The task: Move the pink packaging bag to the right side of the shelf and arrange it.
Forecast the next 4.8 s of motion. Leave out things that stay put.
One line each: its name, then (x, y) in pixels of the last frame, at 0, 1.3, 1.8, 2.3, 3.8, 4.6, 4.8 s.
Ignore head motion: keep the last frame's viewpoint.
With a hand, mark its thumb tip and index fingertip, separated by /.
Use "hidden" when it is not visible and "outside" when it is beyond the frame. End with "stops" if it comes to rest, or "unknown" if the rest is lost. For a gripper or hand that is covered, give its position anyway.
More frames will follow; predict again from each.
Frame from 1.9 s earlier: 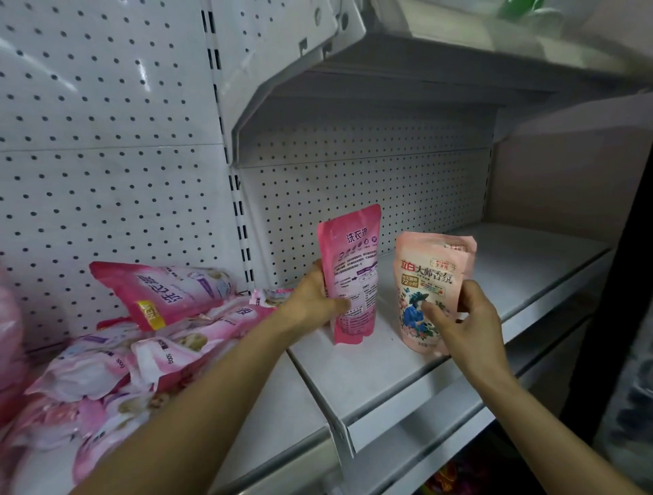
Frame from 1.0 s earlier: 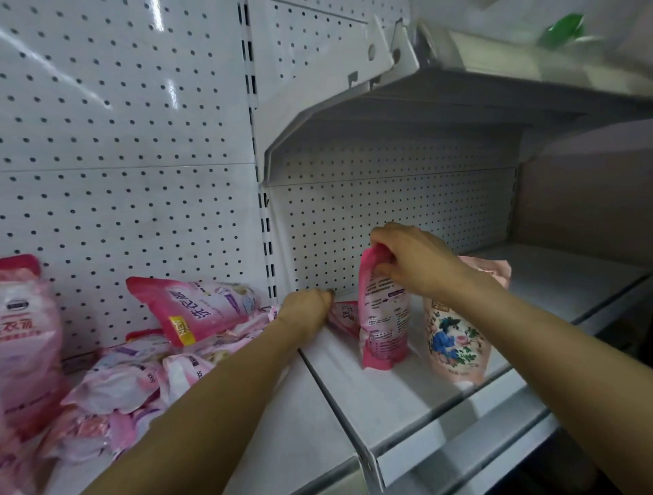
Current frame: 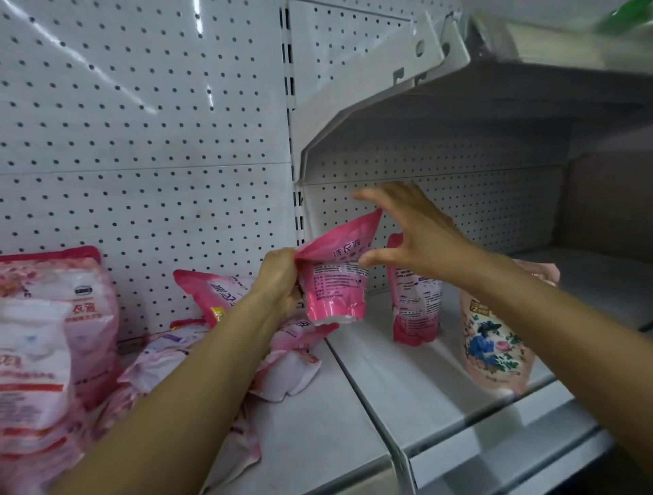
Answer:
hot pink detergent pouch: (335, 270) (413, 315) (402, 345) stops
hot pink detergent pouch: (219, 294) (219, 294) (240, 301) (274, 273) (315, 299) (283, 296) (270, 295)
hot pink detergent pouch: hidden hidden (261, 353) (261, 353) (220, 299) (323, 345) (342, 349)
left hand: (302, 262)/(316, 256) (332, 315)/(323, 284) (228, 295)/(217, 296) (263, 247)/(269, 249) (207, 282)/(215, 282) (296, 359)/(297, 331) (268, 376)/(265, 343)
right hand: (355, 263)/(352, 200) (408, 259)/(416, 251) (316, 286)/(318, 269) (305, 240)/(308, 249) (283, 216)/(308, 226) (332, 265)/(339, 285) (346, 265)/(345, 284)

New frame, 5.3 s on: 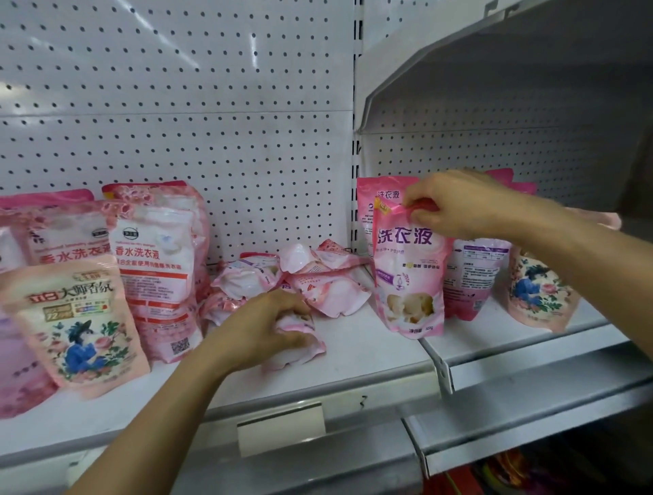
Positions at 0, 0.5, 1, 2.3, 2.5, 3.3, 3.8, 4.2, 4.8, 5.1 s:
hot pink detergent pouch: (291, 339) (277, 301) (284, 345) (317, 265) (322, 230) (317, 196) (327, 185) (325, 182) (291, 205) (260, 281)
hot pink detergent pouch: hidden hidden (239, 282) (239, 282) (246, 276) (278, 317) (285, 314) (288, 305) (164, 286) (130, 310)
left hand: (313, 338)/(314, 313) (282, 283)/(290, 283) (251, 296)/(257, 323) (242, 251)/(244, 239) (284, 293)/(274, 267) (312, 285)/(306, 286) (250, 267)/(249, 270) (263, 224)/(261, 239) (135, 199)/(148, 212) (80, 232)/(97, 236)
right hand: (412, 211)/(412, 219) (349, 213)/(359, 217) (284, 314)/(315, 331) (305, 202)/(321, 203) (311, 166)/(330, 167) (305, 128)/(316, 128) (319, 113)/(332, 116) (318, 112)/(334, 116) (268, 138)/(286, 137) (243, 221)/(265, 221)

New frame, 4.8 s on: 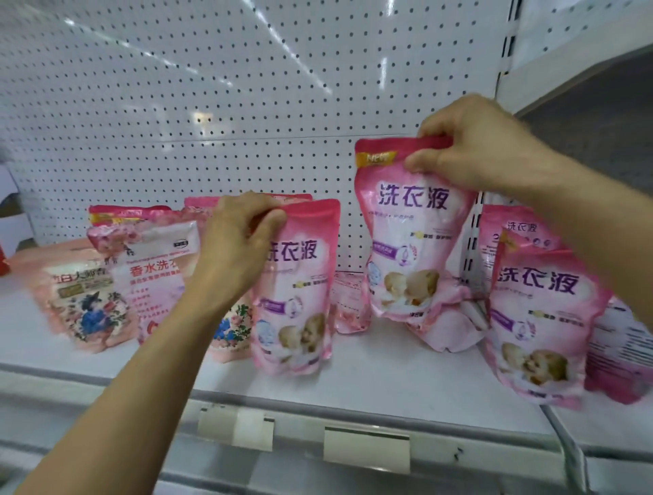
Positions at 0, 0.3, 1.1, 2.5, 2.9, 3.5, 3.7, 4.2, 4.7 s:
hot pink detergent pouch: (410, 230) (368, 298) (434, 311) (445, 222) (436, 215) (407, 201) (383, 202) (388, 210) (357, 245)
hot pink detergent pouch: (294, 288) (266, 302) (278, 312) (265, 299) stops
pale pink floral detergent pouch: (349, 303) (349, 303) (349, 303) (372, 334) (380, 313) (350, 261) (348, 260) (343, 266) (321, 268)
left hand: (280, 210)/(287, 222) (239, 232)/(248, 237) (282, 257)/(276, 219) (357, 299)/(333, 295) (372, 272)/(362, 268) (336, 213)/(331, 211) (341, 219)/(332, 200) (349, 226)/(334, 219) (315, 227)/(307, 224)
right hand: (397, 164)/(414, 163) (360, 238)/(380, 241) (425, 248)/(441, 252) (450, 151)/(457, 158) (437, 144)/(437, 144) (411, 138)/(407, 138) (392, 143)/(389, 149) (392, 156)/(389, 161) (359, 204)/(360, 209)

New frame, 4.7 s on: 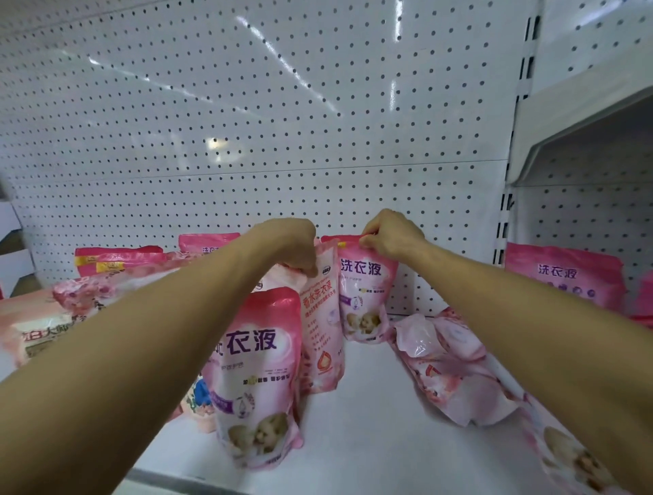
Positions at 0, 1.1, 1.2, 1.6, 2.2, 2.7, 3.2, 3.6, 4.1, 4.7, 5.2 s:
pale pink floral detergent pouch: (461, 390) (465, 389) (462, 389) (404, 401) (414, 398) (495, 357) (600, 398) (583, 398) (550, 386) (484, 363) (483, 366)
pale pink floral detergent pouch: (439, 337) (439, 337) (439, 337) (439, 337) (439, 337) (439, 337) (439, 337) (471, 385) (436, 362) (396, 384) (365, 402)
left hand: (313, 271)/(305, 268) (409, 331)/(424, 336) (404, 343)/(419, 344) (437, 438)/(432, 433) (406, 424)/(417, 404) (394, 332)/(388, 322) (415, 327)/(415, 337) (434, 338)/(431, 338) (404, 277)/(397, 295) (377, 277)/(381, 274) (391, 273)/(385, 277)
right hand: (364, 241)/(365, 247) (449, 272)/(439, 272) (443, 278)/(430, 278) (416, 349)/(428, 351) (400, 338)/(411, 324) (497, 232)/(506, 247) (597, 260)/(614, 277) (575, 265)/(592, 278) (548, 261)/(570, 266) (496, 281)/(514, 271) (477, 269)/(496, 274)

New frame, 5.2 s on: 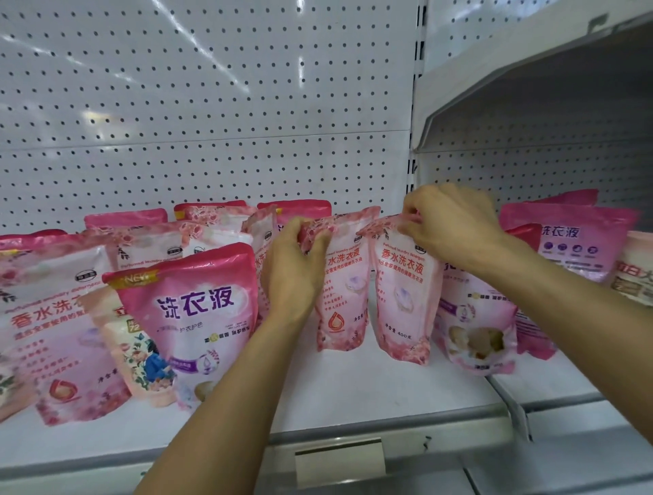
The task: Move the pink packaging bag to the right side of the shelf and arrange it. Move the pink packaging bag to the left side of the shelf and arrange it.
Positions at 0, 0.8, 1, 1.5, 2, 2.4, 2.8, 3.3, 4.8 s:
pale pink floral detergent pouch: (406, 289) (410, 316) (410, 313) (402, 313) (422, 312) (404, 322) (403, 310) (428, 309) outside
pale pink floral detergent pouch: (342, 281) hidden hidden hidden (350, 354) hidden hidden hidden hidden
left hand: (330, 225)/(325, 229) (332, 244)/(377, 235) (348, 252)/(343, 242) (332, 237)/(316, 247) (311, 224)/(319, 220) (308, 237)/(335, 261) (346, 256)/(331, 252) (332, 230)/(299, 255) outside
right hand: (397, 214)/(410, 218) (416, 241)/(401, 241) (415, 247)/(422, 244) (399, 244)/(422, 244) (409, 228)/(412, 238) (424, 226)/(408, 245) (392, 243)/(399, 242) (404, 220)/(411, 226) outside

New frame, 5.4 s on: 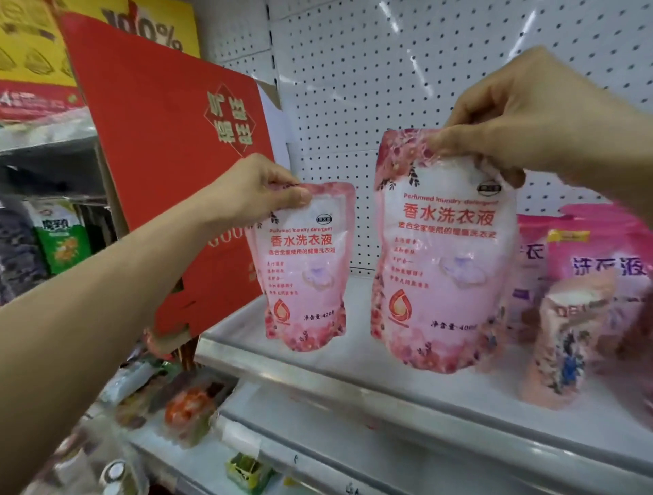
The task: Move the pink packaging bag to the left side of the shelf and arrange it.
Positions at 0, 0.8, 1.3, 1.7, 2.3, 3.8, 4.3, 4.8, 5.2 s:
pale pink floral detergent pouch: (444, 250) (378, 229) (382, 247) (378, 245) (388, 244) (385, 235) stops
pale pink floral detergent pouch: (304, 265) (332, 245) (335, 244) (330, 241) (336, 241) (333, 236) stops
peach illustrated detergent pouch: (563, 345) (563, 345) (563, 345) (563, 345) (563, 345) (563, 345) (479, 322) (473, 325) (432, 298)
peach illustrated detergent pouch: outside outside outside outside outside outside (564, 344) (569, 345) (551, 339)
left hand: (311, 194)/(309, 205) (336, 207)/(339, 211) (334, 201)/(340, 208) (344, 245)/(299, 211) (347, 276)/(311, 237) (455, 263)/(464, 253) (470, 282)/(477, 283) (455, 275)/(461, 275) (416, 253)/(422, 250)
right hand: (422, 139)/(444, 155) (374, 178)/(384, 185) (383, 206)/(387, 209) (379, 235)/(414, 190) (379, 278)/(410, 266) (613, 240)/(582, 229) (570, 301)/(557, 287) (567, 287)/(578, 295) (540, 281)/(546, 288)

